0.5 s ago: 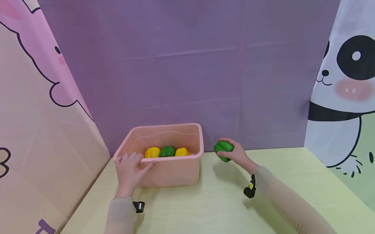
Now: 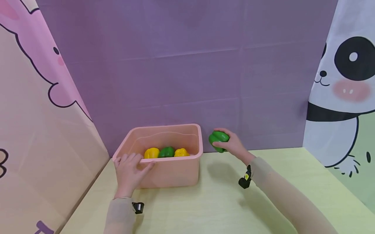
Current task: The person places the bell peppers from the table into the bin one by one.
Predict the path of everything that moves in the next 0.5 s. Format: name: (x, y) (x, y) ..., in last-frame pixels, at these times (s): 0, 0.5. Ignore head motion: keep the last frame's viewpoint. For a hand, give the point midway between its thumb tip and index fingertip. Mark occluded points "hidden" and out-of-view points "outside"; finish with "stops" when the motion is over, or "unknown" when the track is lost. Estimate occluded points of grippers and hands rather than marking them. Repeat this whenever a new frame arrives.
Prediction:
green bell pepper: (219, 141) (213, 134)
right hand: (208, 136) (202, 130)

